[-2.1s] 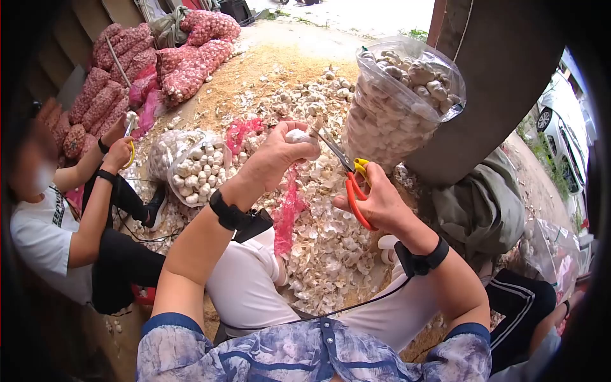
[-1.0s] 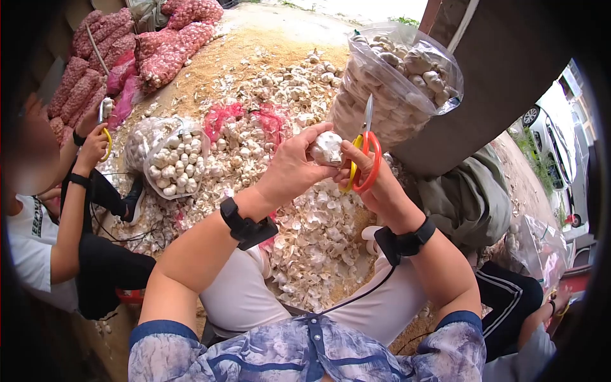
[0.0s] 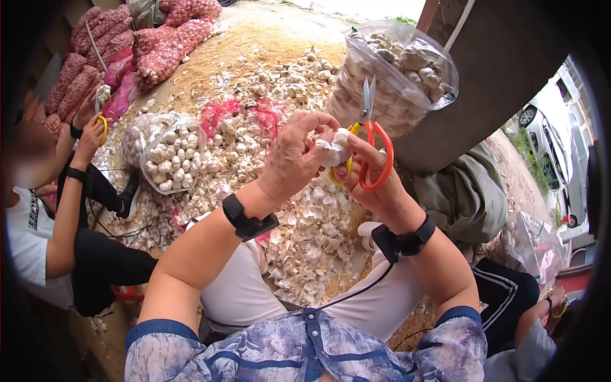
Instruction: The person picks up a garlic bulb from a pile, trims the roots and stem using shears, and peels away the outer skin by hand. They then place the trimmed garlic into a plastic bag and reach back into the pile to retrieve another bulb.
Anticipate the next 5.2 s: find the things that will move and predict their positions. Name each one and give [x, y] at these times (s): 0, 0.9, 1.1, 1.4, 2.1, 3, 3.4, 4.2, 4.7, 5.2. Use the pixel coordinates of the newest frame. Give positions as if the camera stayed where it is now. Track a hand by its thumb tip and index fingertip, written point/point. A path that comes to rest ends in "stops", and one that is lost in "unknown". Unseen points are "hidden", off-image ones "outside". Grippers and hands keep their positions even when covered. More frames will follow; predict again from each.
shears with orange and yellow handles: [368, 137] [356, 137] [356, 138] [366, 135] [366, 133] [362, 140] [367, 145] [362, 132] [352, 130] [359, 139]
white garlic bulb: [336, 147] [335, 145] [336, 144] [341, 147] [339, 142] [332, 139] [336, 139] [326, 128] [317, 142] [319, 146]
left hand: [330, 133]/[332, 127] [322, 131]/[323, 131] [326, 134]/[327, 132] [333, 137]/[331, 136] [333, 154]/[330, 130] [323, 152]/[312, 143] [335, 186]/[326, 180] [302, 112]/[303, 125] [320, 138]/[329, 130] [318, 128]/[327, 129]
right hand: [362, 132]/[344, 142] [334, 151]/[327, 146] [337, 149]/[328, 147] [359, 133]/[342, 139] [348, 134]/[333, 136] [350, 129]/[334, 134] [352, 131]/[337, 136] [337, 140]/[326, 134] [325, 151]/[331, 129] [337, 151]/[338, 145]

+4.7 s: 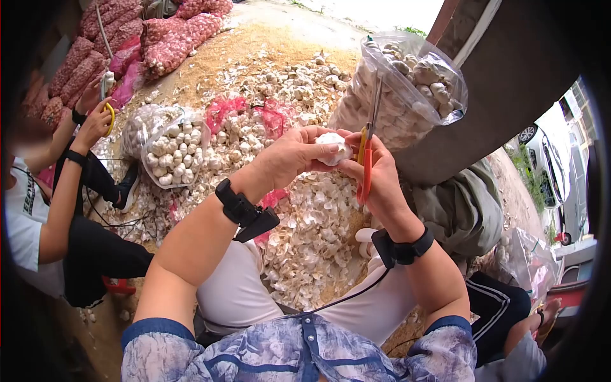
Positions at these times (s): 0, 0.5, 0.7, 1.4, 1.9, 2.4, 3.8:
shears with orange and yellow handles: [368, 140] [373, 149] [360, 151] [356, 159] [350, 162] [356, 163] [379, 152]
white garlic bulb: [331, 149] [333, 153] [324, 136] [424, 83] hidden hidden hidden
white garlic bulb with dry stem: hidden hidden hidden hidden hidden [252, 146] [344, 137]
left hand: [336, 146]/[344, 138] [333, 135]/[341, 136] [317, 118]/[327, 128] [417, 83]/[417, 74] [386, 54]/[384, 52] [255, 156]/[253, 143] [332, 139]/[338, 143]
right hand: [340, 159]/[346, 138] [351, 159]/[351, 153] [340, 165]/[343, 162] [343, 172]/[337, 175] [333, 174]/[334, 177] [338, 168]/[342, 167] [368, 143]/[350, 151]

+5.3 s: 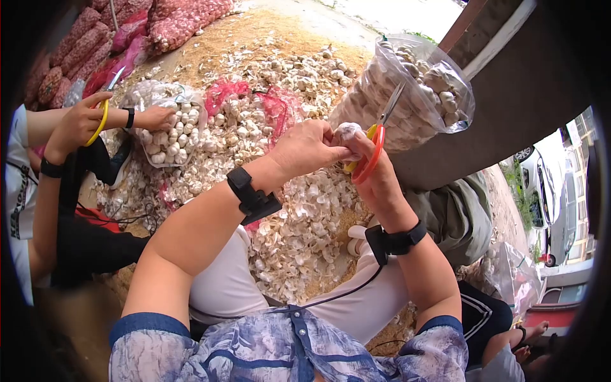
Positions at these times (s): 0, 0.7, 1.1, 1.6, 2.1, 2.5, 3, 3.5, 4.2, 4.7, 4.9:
shears with orange and yellow handles: [377, 135] [373, 149] [372, 140] [385, 142] [374, 142] [380, 144] [380, 144] [374, 145] [366, 138] [392, 134] [377, 138]
white garlic bulb with dry stem: [348, 138] [354, 161] [346, 157] [363, 150] [341, 145] [339, 146] [340, 148] [337, 148] [335, 159] stops
left hand: [346, 153]/[329, 148] [336, 155]/[333, 149] [332, 147]/[327, 157] [313, 126]/[309, 113] [355, 161]/[346, 132] [346, 152]/[341, 133] [345, 158]/[351, 135] [349, 162]/[344, 137] [345, 147]/[344, 151] [338, 146]/[337, 151] [334, 148]/[338, 152]
right hand: [358, 137]/[353, 132] [366, 145]/[350, 151] [363, 141]/[349, 147] [380, 133]/[363, 137] [363, 139]/[353, 144] [360, 146]/[350, 144] [359, 156]/[354, 149] [353, 152]/[347, 152] [345, 151]/[356, 140] [366, 142]/[370, 134] [353, 153]/[360, 140]

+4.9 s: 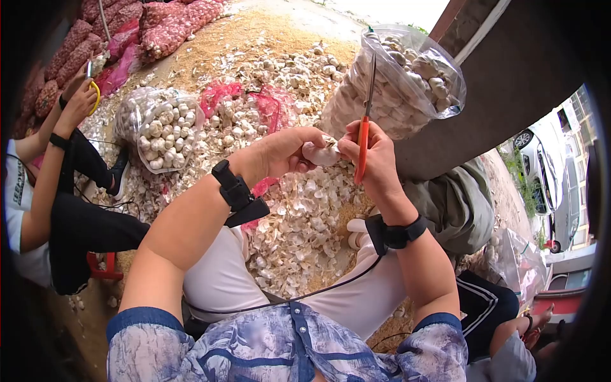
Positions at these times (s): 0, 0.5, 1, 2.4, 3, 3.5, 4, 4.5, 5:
shears with orange and yellow handles: [365, 126] [365, 129] [355, 126] [367, 131] [369, 136] [367, 134] [358, 132] [352, 133] [360, 132]
white garlic bulb with dry stem: [322, 151] [322, 140] [326, 136] [340, 138] [341, 137] [339, 139] [334, 138] [332, 142] [335, 132]
left hand: [322, 139]/[327, 143] [314, 122]/[322, 134] [325, 127]/[335, 127] [335, 137]/[340, 120] [333, 142]/[331, 131] [331, 148]/[334, 132] [330, 142]/[331, 130] [326, 140]/[320, 135] [325, 147]/[319, 141]
right hand: [341, 142]/[348, 129] [343, 136]/[343, 134] [339, 143]/[336, 132] [359, 131]/[348, 128] [351, 143]/[345, 133] [348, 145]/[344, 132] [337, 147]/[337, 134] [334, 150]/[332, 137] [343, 137]/[338, 129]

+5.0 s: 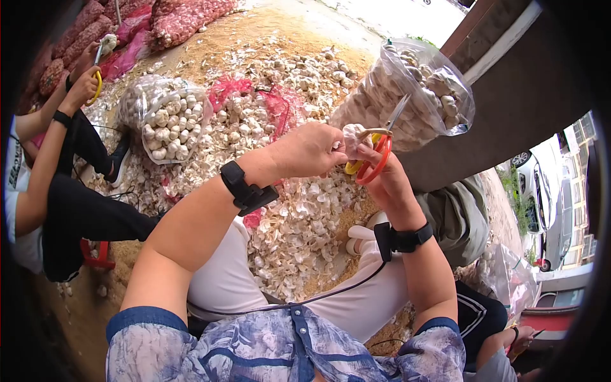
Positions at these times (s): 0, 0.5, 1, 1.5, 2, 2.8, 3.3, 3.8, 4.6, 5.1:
shears with orange and yellow handles: [379, 143] [380, 140] [379, 144] [381, 139] [381, 140] [389, 142] [385, 133] [390, 135] [396, 135] [380, 141]
white garlic bulb with dry stem: [355, 140] [354, 145] [354, 141] [355, 142] [356, 146] [368, 135] [341, 129] [348, 136] [356, 142] [351, 139]
left hand: [344, 154]/[339, 148] [348, 143]/[346, 134] [346, 157]/[343, 151] [347, 145]/[347, 127] [345, 148]/[343, 138] [343, 208]/[335, 194] [354, 145]/[342, 120] [348, 148]/[353, 123] [354, 143]/[366, 135] [340, 141]/[345, 126]
right hand: [364, 146]/[357, 138] [358, 151]/[356, 138] [366, 143]/[357, 141] [370, 135]/[359, 137] [370, 138]/[360, 144] [387, 131]/[377, 127] [367, 135]/[362, 134] [371, 142]/[373, 140] [377, 136]/[373, 135] [374, 134]/[360, 138]

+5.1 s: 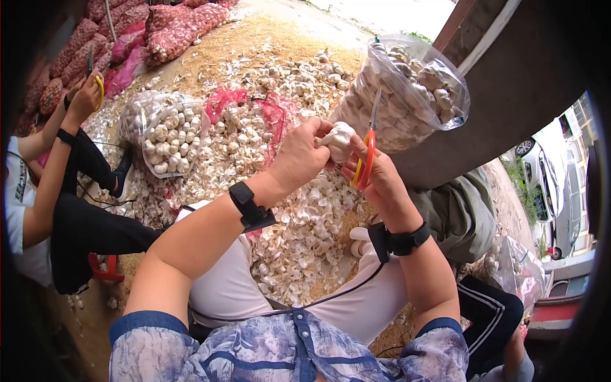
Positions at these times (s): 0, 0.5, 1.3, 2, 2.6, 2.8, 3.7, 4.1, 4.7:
shears with orange and yellow handles: [368, 141] [368, 136] [372, 136] [371, 142] [373, 140] [374, 141] [381, 134] [375, 136] [374, 136]
white garlic bulb with dry stem: [340, 142] [344, 144] [351, 150] [350, 153] [348, 150] [348, 150] [350, 147] stops
left hand: [329, 145]/[333, 130] [329, 141]/[328, 142] [338, 149]/[339, 142] [341, 144]/[339, 144] [336, 145]/[339, 140] [332, 145]/[337, 139] [330, 134]/[328, 133] [332, 139]/[331, 137] [329, 133]/[329, 131]
right hand: [361, 135]/[350, 141] [354, 142]/[343, 139] [351, 158]/[354, 139] [350, 162]/[353, 140] [351, 156]/[354, 135] [353, 155]/[351, 139] [359, 145]/[354, 132] [349, 150]/[357, 133] [351, 146]/[349, 133]

